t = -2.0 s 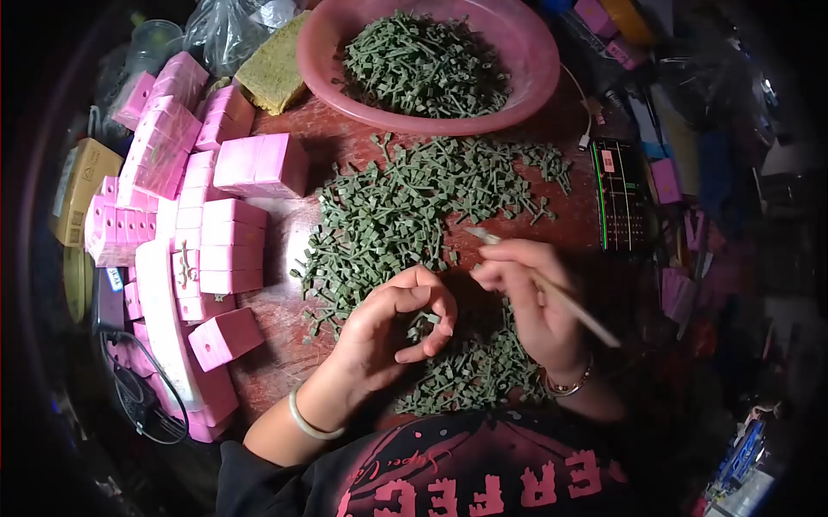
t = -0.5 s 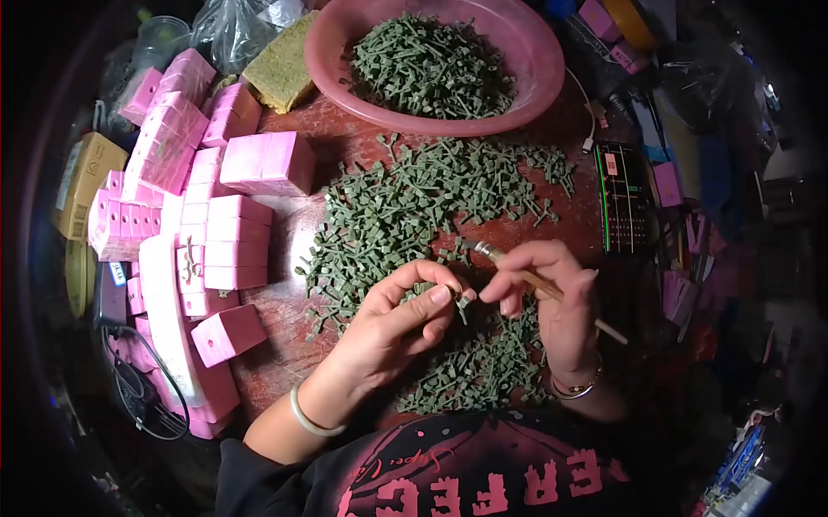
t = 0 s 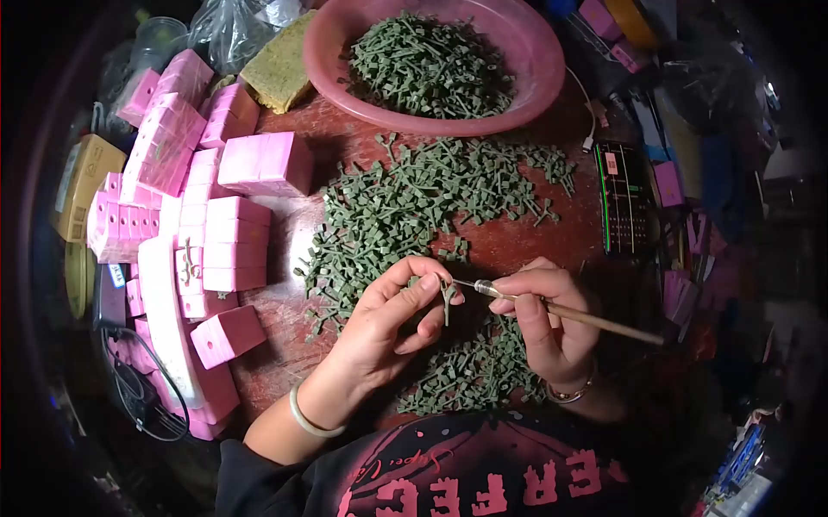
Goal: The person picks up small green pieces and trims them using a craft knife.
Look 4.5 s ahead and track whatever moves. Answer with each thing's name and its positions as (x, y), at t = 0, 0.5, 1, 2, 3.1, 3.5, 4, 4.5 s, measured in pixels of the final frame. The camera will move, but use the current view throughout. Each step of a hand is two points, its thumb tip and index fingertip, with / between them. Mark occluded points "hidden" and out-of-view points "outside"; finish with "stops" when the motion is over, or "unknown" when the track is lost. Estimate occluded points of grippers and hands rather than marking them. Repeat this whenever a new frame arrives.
craft knife with wooden handle: (559, 310) (555, 306) (502, 313) (570, 317) (579, 327) (517, 309) (553, 288) (559, 309)
handful of small green pieces: (413, 282) (413, 280) (420, 296) (422, 296) (424, 299) (427, 306) (419, 301) (418, 297)
small green piece: (448, 297) (444, 296) (457, 308) (456, 299) (457, 304) (462, 313) (461, 301) (453, 297)
left hand: (428, 278)/(443, 278) (426, 274)/(438, 282) (442, 297)/(455, 290) (438, 296)/(456, 296) (442, 297)/(458, 297) (464, 307)/(460, 290) (458, 311)/(459, 286) (446, 301)/(461, 276)
right hand: (513, 296)/(505, 286) (510, 290)/(501, 277) (475, 302)/(481, 269) (516, 321)/(513, 300) (515, 320)/(516, 306) (479, 301)/(477, 286) (570, 277)/(508, 264) (509, 286)/(507, 277)

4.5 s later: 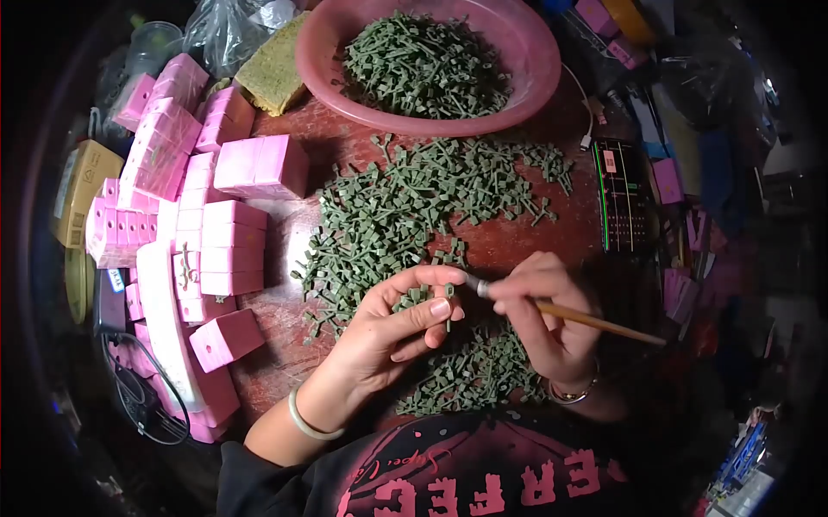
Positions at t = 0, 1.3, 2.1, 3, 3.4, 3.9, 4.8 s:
craft knife with wooden handle: (556, 310) (576, 316) (554, 268) (499, 280) (509, 286) (493, 284) (502, 290)
handful of small green pieces: (414, 299) (425, 314) (427, 316) (416, 301) (413, 292) (409, 287) (407, 284)
small green piece: (449, 299) (474, 315) (473, 316) hidden hidden hidden hidden
left hand: (442, 303)/(457, 277) (464, 323)/(475, 296) (466, 333)/(476, 306) (447, 303)/(447, 299) (439, 294)/(442, 292) (430, 288)/(430, 290) (426, 286)/(431, 285)
right hand: (505, 288)/(503, 278) (535, 304)/(516, 311) (547, 251)/(523, 279) (488, 283)/(493, 267) (486, 286)/(498, 273) (488, 299)/(486, 280) (490, 298)/(493, 283)

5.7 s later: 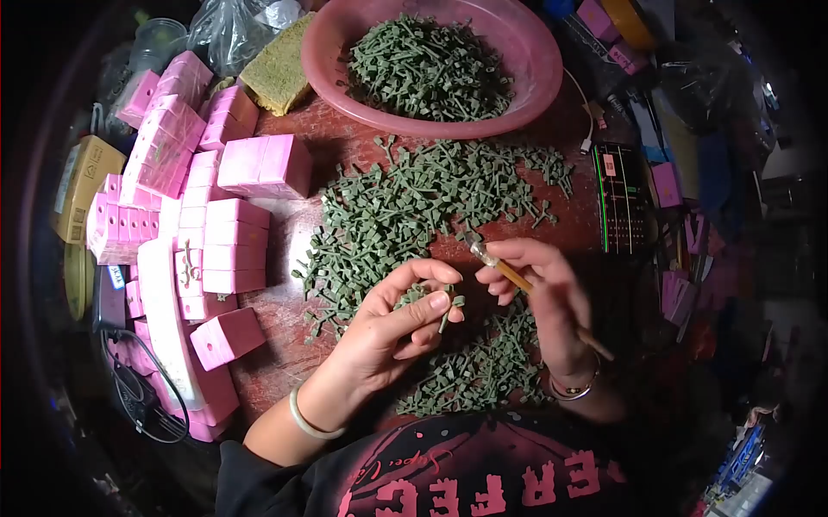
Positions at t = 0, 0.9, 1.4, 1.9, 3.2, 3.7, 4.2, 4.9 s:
craft knife with wooden handle: (533, 291) (541, 344) (541, 343) (532, 357) (522, 369) (559, 329) (556, 335) (561, 302)
right hand: (539, 287)/(501, 242) (502, 326)/(489, 320) (505, 322)/(491, 318) (501, 335)/(486, 329) (494, 345)/(479, 332) (515, 318)/(501, 312) (513, 321)/(500, 315) (514, 291)/(510, 276)

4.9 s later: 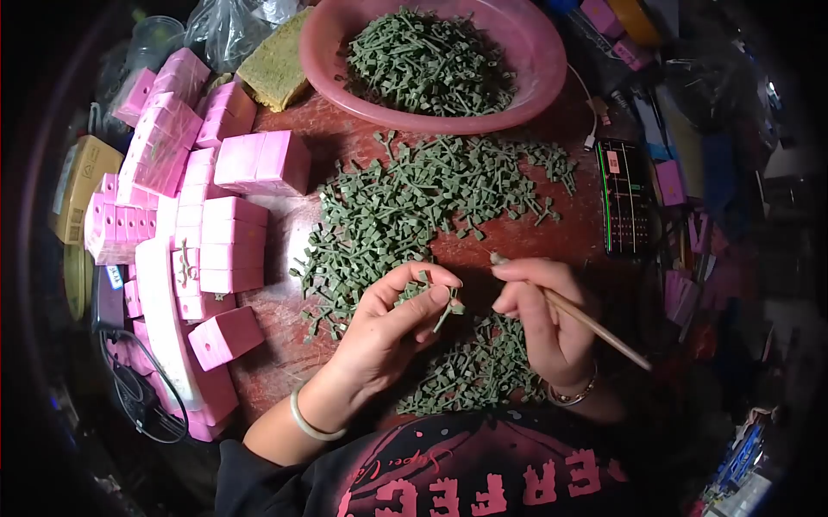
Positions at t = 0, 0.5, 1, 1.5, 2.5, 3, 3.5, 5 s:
craft knife with wooden handle: (564, 304) (515, 309) (546, 318) (580, 301) (566, 331) (572, 283) (530, 301) (488, 289)
handful of small green pieces: (411, 291) (422, 302) (416, 290) (416, 292) (414, 298) (408, 291) (407, 289) (394, 284)
small green piece: (452, 305) (462, 305) (448, 290) (458, 291) (457, 292) (440, 286) (437, 279) hidden
left hand: (441, 293)/(449, 281) (458, 307)/(456, 290) (440, 301)/(442, 273) (451, 302)/(448, 277) (458, 311)/(457, 285) (447, 306)/(444, 268) (442, 297)/(443, 270) (419, 281)/(427, 287)
right hand: (516, 291)/(512, 277) (471, 303)/(481, 292) (516, 298)/(511, 283) (566, 288)/(545, 288) (521, 316)/(512, 312) (534, 270)/(517, 265) (532, 310)/(490, 261) (484, 302)/(478, 281)

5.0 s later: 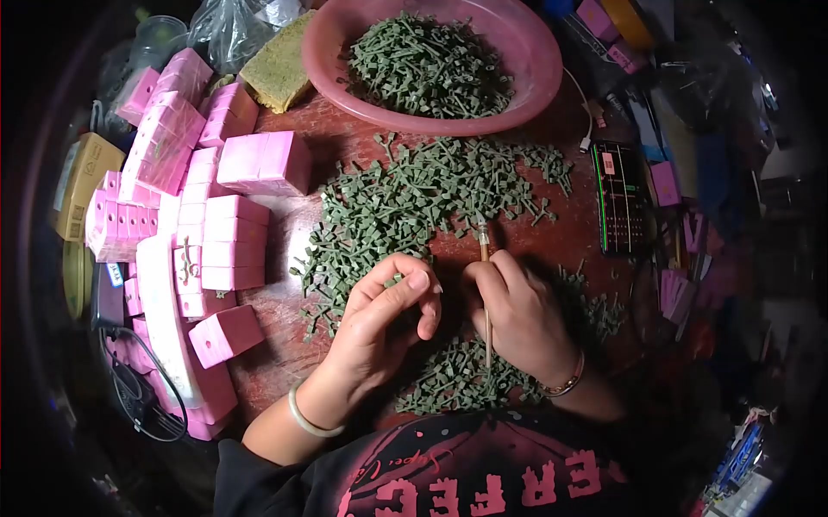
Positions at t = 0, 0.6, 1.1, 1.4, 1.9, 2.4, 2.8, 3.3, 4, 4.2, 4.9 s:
craft knife with wooden handle: (486, 287) (505, 281) (473, 288) (504, 286) (493, 289) (511, 295) (530, 287) (560, 309) (561, 314) (559, 312) (472, 293)
handful of small green pieces: (395, 280) (384, 275) (383, 273) (386, 273) (389, 274) (418, 299) (412, 276) (412, 283) (410, 291) (411, 296) (395, 264)
small green piece: hidden hidden hidden hidden hidden (465, 305) (441, 281) (449, 286) (447, 285) (448, 287) hidden
left hand: (419, 277)/(427, 284) (406, 271)/(414, 273) (404, 270)/(415, 276) (410, 275)/(417, 271) (413, 278)/(417, 269) (456, 305)/(460, 294) (429, 283)/(437, 273) (441, 291)/(447, 271) (455, 304)/(449, 280) (458, 304)/(450, 282) (399, 276)/(427, 261)
right hand: (482, 300)/(477, 279) (499, 276)/(500, 268) (474, 299)/(461, 281) (487, 290)/(486, 280) (482, 294)/(479, 282) (470, 318)/(483, 298) (521, 290)/(506, 248) (521, 302)/(509, 292) (519, 308)/(508, 298) (512, 305)/(502, 296) (464, 302)/(461, 282)

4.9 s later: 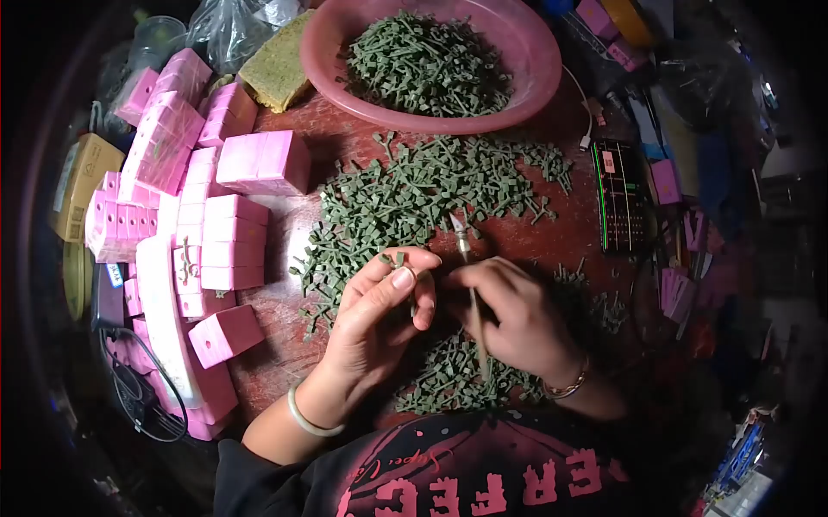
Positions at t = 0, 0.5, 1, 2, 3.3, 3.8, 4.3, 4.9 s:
craft knife with wooden handle: (472, 292) (497, 286) (512, 292) (556, 297) (511, 293) (552, 325) (552, 313) (545, 328)
handful of small green pieces: (395, 262) (393, 275) (414, 288) (411, 277) (415, 295) (412, 282) (419, 293) (420, 286)
small green piece: hidden (469, 284) (462, 312) (440, 287) (459, 299) (446, 286) (461, 291) (454, 298)
left hand: (399, 274)/(427, 260) (422, 274)/(426, 267) (438, 298)/(437, 285) (428, 289)/(443, 263) (459, 310)/(447, 292) (438, 294)/(446, 268) (451, 296)/(455, 281) (437, 287)/(456, 290)
right hand: (464, 301)/(461, 280) (481, 292)/(484, 276) (479, 315)/(484, 291) (508, 293)/(508, 281) (478, 286)/(478, 261) (535, 330)/(496, 303) (520, 301)/(498, 298) (513, 313)/(495, 306)

